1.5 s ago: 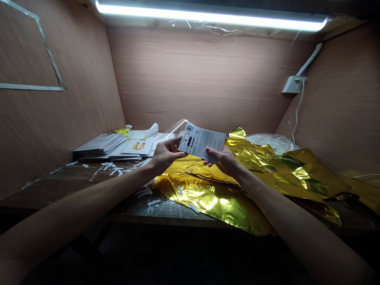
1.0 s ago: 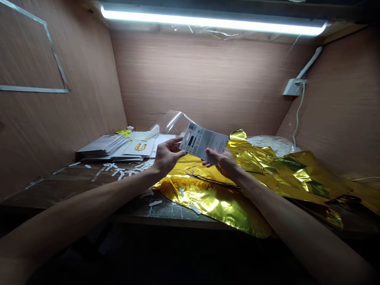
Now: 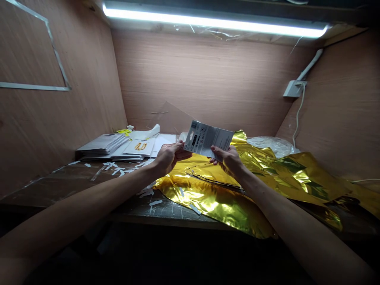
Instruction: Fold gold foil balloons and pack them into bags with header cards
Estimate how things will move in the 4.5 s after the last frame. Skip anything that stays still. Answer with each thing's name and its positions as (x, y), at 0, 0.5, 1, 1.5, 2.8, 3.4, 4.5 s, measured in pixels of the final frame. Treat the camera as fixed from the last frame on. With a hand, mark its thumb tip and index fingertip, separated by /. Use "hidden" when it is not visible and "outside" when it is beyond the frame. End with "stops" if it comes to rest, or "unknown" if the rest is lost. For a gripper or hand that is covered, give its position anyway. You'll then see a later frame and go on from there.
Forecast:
printed header card packet: (208, 141) (210, 140) (209, 139) (207, 140) (186, 139) (185, 140) (193, 148)
clear plastic bag: (170, 123) (170, 124) (168, 120) (173, 125) (175, 134) (181, 137) (190, 147)
left hand: (184, 141)/(187, 146) (185, 140)/(186, 147) (184, 139)/(187, 146) (190, 144)/(191, 150) (189, 142)/(189, 142) (183, 139)/(182, 139) (178, 143)/(177, 140)
right hand: (210, 147)/(212, 149) (212, 147)/(213, 149) (211, 146)/(212, 149) (207, 148)/(207, 150) (200, 149)/(200, 156) (203, 149)/(204, 150) (207, 148)/(210, 155)

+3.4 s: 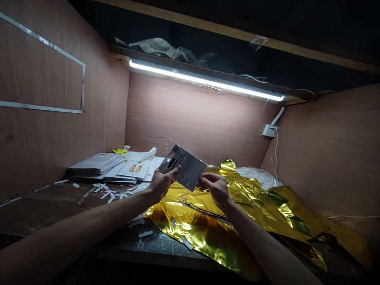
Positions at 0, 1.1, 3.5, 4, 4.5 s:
printed header card packet: (183, 167) (189, 175) (183, 178) stops
clear plastic bag: (179, 165) (186, 174) (182, 177) stops
left hand: (182, 167)/(180, 166) (176, 169)/(175, 166) (184, 177)/(185, 175) (183, 176)/(186, 176) (179, 172)/(180, 173)
right hand: (199, 178)/(199, 178) (202, 176)/(204, 183) (249, 178)/(245, 177) unknown

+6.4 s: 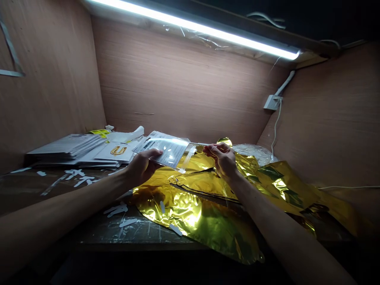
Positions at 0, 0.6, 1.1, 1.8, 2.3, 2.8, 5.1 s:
printed header card packet: (165, 150) (170, 155) (175, 159) (167, 174) (162, 181) stops
clear plastic bag: (165, 150) (170, 155) (175, 159) (167, 174) (162, 181) stops
thin clear straw: (196, 145) (187, 149) hidden hidden hidden hidden hidden
left hand: (164, 152)/(165, 150) (167, 156)/(169, 154) (163, 145)/(168, 157) (122, 153)/(126, 144) (122, 155)/(123, 150) (120, 158)/(125, 142) (107, 170)/(119, 161)
right hand: (209, 146)/(213, 148) (200, 152)/(197, 149) (192, 162)/(191, 155) (183, 175)/(181, 172) (141, 158)/(134, 154) (127, 151)/(123, 152) (121, 160)/(122, 151)

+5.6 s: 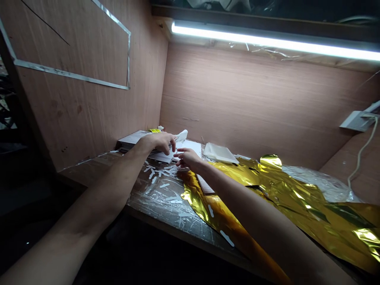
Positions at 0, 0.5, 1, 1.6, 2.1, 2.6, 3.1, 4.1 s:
printed header card packet: (205, 184) (209, 178) (211, 174) (219, 158) (219, 160) (215, 160) (217, 164) (216, 175)
clear plastic bag: (205, 184) (209, 178) (211, 174) (219, 158) (219, 160) (215, 160) (217, 164) (216, 175)
left hand: (166, 154)/(174, 152) (179, 160)/(185, 155) (219, 174)/(202, 162) (219, 169)/(215, 168) (216, 171)/(215, 170) (213, 170)/(213, 165) (213, 170)/(216, 166) (202, 179)/(207, 181)
right hand: (177, 157)/(175, 149) (223, 178)/(219, 175) (224, 184)/(220, 180) (224, 175)/(220, 176) (217, 179)/(216, 183) (231, 167)/(233, 170) (233, 182)/(231, 166) (227, 186)/(226, 185)

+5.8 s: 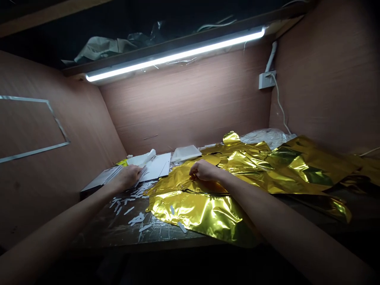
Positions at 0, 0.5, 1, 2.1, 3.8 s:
gold foil balloon: (199, 204) (200, 206) (199, 206) (186, 196) (170, 182)
left hand: (144, 175)/(140, 178) (176, 199)/(176, 199) (180, 246)/(183, 232) (179, 205)/(184, 206) (172, 171)/(176, 179)
right hand: (197, 175)/(190, 177) (196, 178)/(191, 177) (195, 178)/(190, 178) (215, 169)/(211, 164) (199, 183)/(199, 180)

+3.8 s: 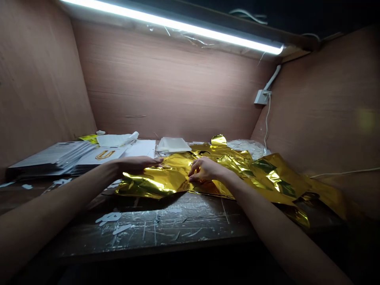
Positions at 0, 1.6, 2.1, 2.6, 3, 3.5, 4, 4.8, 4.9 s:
gold foil balloon: (163, 176) (174, 173) (164, 176) (171, 175) (168, 176) (169, 178) (165, 179) stops
left hand: (165, 162)/(165, 171) (175, 194)/(165, 192) (186, 234)/(182, 219) (160, 195)/(163, 192) (143, 193)/(161, 189) (142, 199)/(158, 185) (140, 191)/(143, 167) (127, 190)/(137, 178) (128, 187)/(135, 181)

